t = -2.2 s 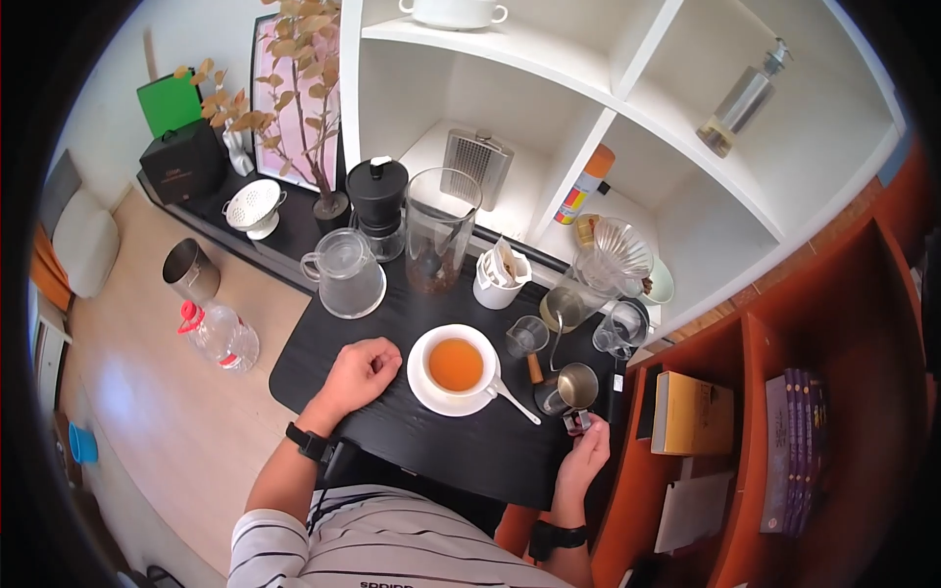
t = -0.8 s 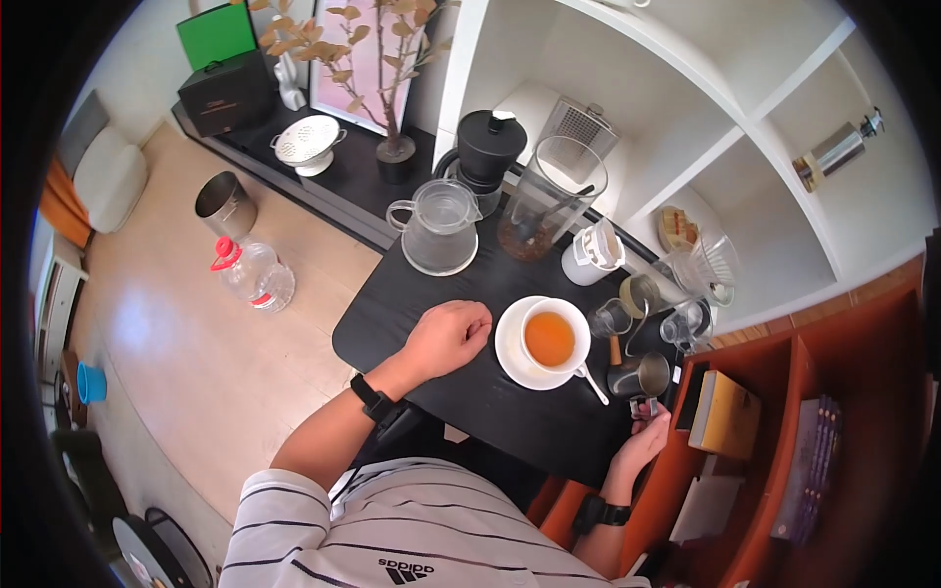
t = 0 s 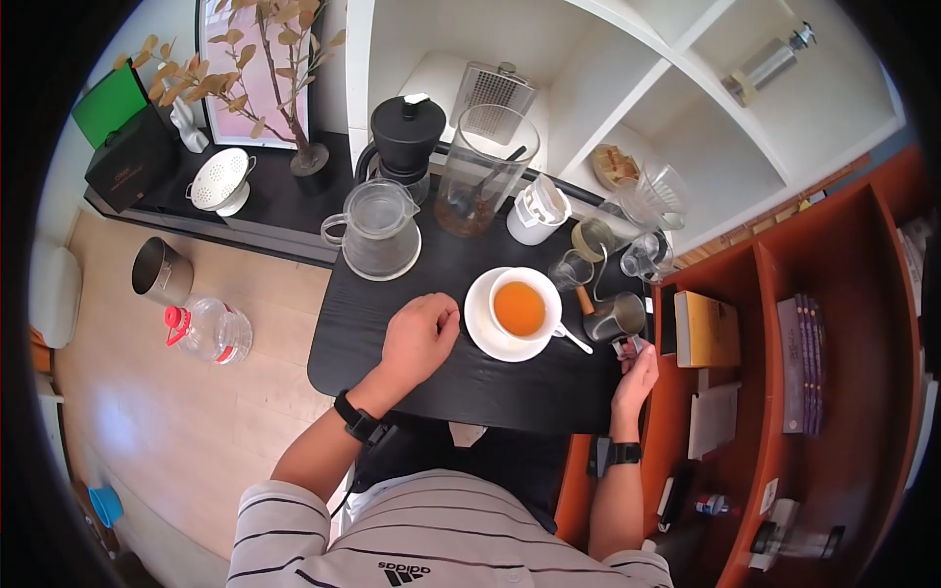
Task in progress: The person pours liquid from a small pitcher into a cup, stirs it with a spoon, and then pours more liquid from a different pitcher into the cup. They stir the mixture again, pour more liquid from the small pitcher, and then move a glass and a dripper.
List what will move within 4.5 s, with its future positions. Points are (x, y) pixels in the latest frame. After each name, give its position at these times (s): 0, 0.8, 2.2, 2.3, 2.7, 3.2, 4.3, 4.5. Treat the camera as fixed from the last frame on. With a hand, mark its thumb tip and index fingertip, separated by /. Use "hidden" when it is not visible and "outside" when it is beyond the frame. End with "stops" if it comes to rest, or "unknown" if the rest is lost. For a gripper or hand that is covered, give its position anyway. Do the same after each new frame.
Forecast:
left hand: (453, 315)/(451, 313) (506, 252)/(493, 259) (516, 261)/(502, 268) stops

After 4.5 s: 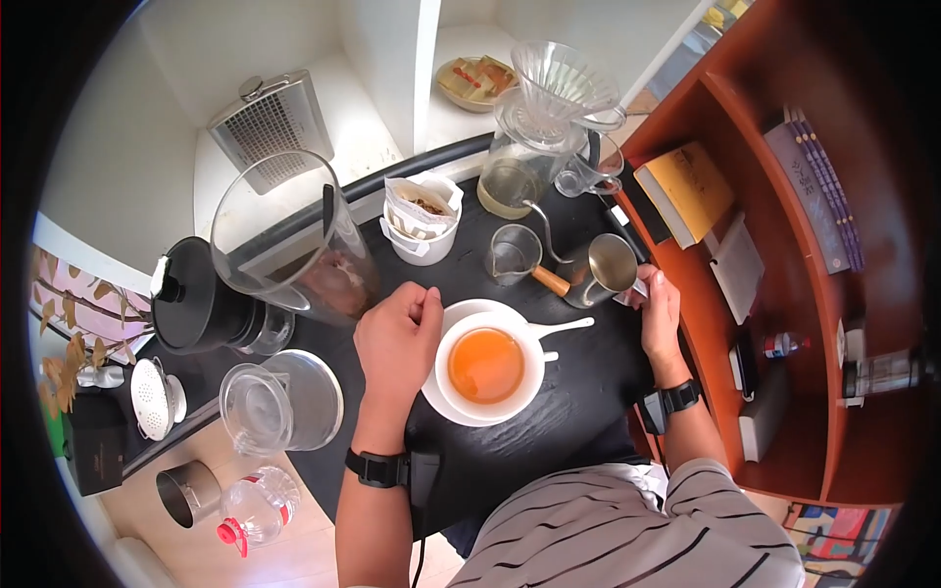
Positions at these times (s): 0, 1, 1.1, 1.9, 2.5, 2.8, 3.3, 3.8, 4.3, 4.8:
clear ribbed coffee dripper: (559, 90) (557, 89) (556, 89) (591, 105) (639, 357) (613, 373) (600, 370) stops
right hand: (658, 269)/(621, 278) (620, 128)/(617, 117) (615, 126)/(611, 123) (670, 132)/(644, 138) (691, 340)/(695, 354) (660, 356)/(665, 368) (647, 344)/(640, 353) (616, 285)/(635, 227) (589, 307)/(592, 241) (565, 190)/(607, 113)

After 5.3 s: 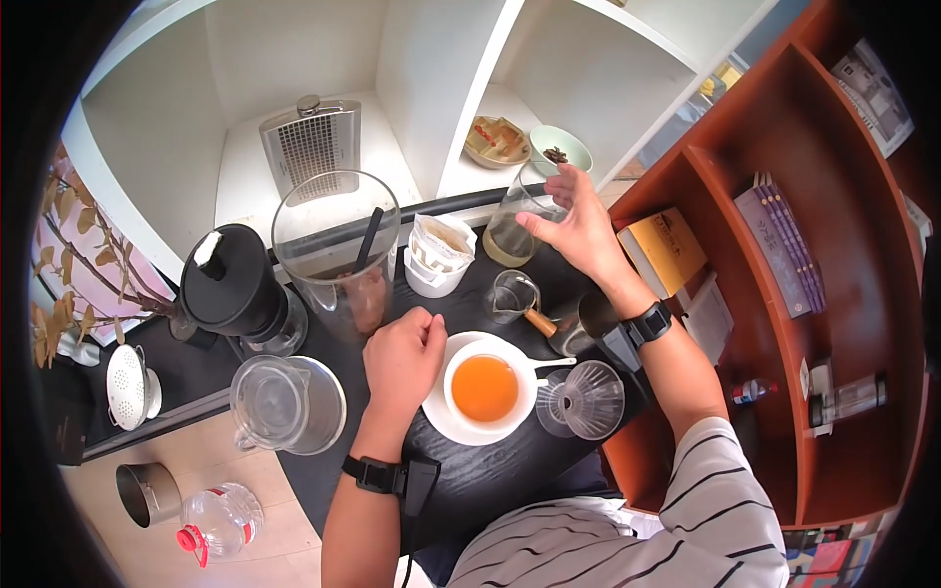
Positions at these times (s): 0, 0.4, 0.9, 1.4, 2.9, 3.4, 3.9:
tall clear drinking glass: (526, 215) (535, 229) (535, 231) (536, 230) (653, 250) stops
right hand: (517, 218)/(563, 165) (529, 239)/(571, 179) (533, 250)/(555, 191) (532, 246)/(552, 190) (633, 244)/(653, 198) (624, 241)/(642, 198) (629, 240)/(642, 192)

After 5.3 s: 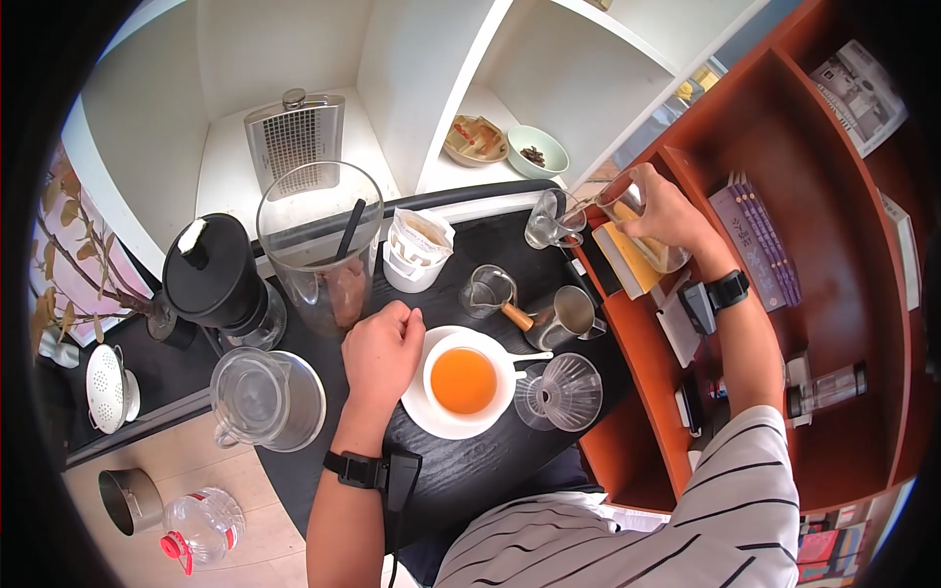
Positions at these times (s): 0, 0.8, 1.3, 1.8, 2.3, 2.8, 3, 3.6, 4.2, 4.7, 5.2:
tall clear drinking glass: (635, 225) (641, 212) (643, 208) (644, 205) (637, 202) (622, 192) (618, 192) (606, 189) (515, 194) (499, 215) (499, 221)
right hand: (623, 224)/(635, 177) (632, 213)/(643, 168) (639, 212)/(650, 171) (643, 209)/(651, 170) (636, 215)/(641, 169) (623, 212)/(627, 167) (620, 214)/(622, 164) (583, 192)/(608, 140) (499, 198)/(534, 146) (496, 226)/(527, 166) (551, 220)/(575, 169)

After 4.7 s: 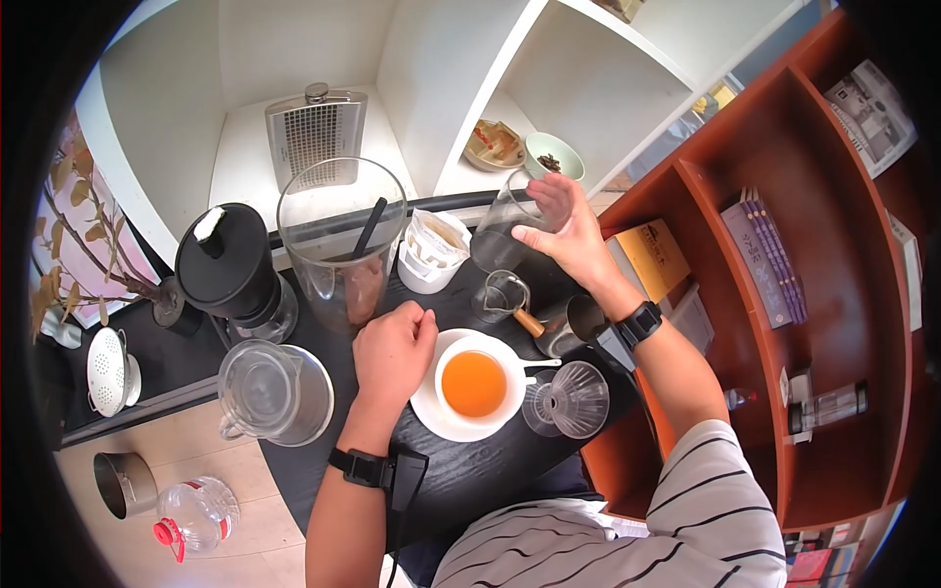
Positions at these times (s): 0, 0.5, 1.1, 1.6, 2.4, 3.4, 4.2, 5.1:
small glass mug with handle: (569, 228) (569, 228) (568, 227) (568, 228) (568, 227) (607, 205) (613, 198) (601, 176)
right hand: (513, 232)/(546, 174) (568, 228)/(593, 179) (592, 247)/(589, 256) (587, 246)/(580, 252) (589, 244)/(584, 250) (637, 217)/(629, 233) (641, 198)/(632, 224) (623, 179)/(621, 214)

